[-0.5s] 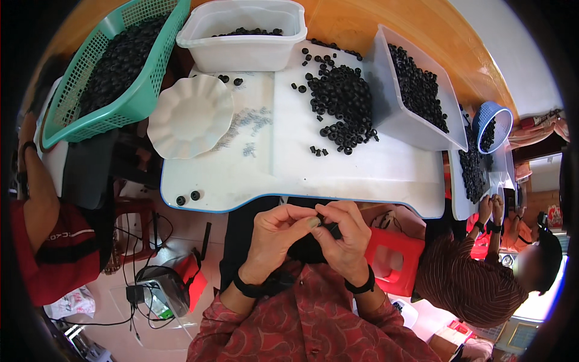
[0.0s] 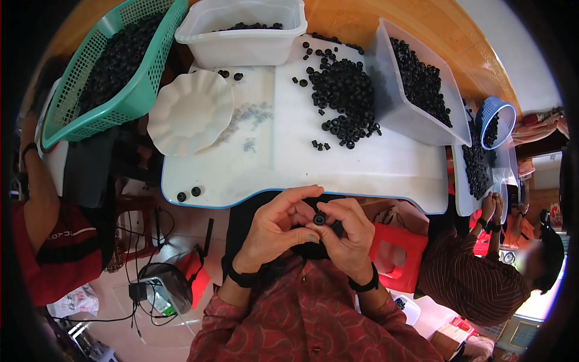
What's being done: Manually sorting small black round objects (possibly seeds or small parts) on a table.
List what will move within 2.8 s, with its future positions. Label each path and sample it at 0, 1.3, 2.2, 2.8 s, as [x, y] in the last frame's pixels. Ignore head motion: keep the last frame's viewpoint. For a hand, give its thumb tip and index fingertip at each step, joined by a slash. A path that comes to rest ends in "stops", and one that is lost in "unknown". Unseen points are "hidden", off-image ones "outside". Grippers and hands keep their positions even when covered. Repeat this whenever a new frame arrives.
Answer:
left hand: [318, 237]/[320, 197] [319, 250]/[324, 202] [319, 234]/[320, 196] [304, 209]/[311, 205]
right hand: [314, 223]/[322, 204] [312, 228]/[321, 211] [311, 220]/[320, 205] [308, 222]/[311, 201]

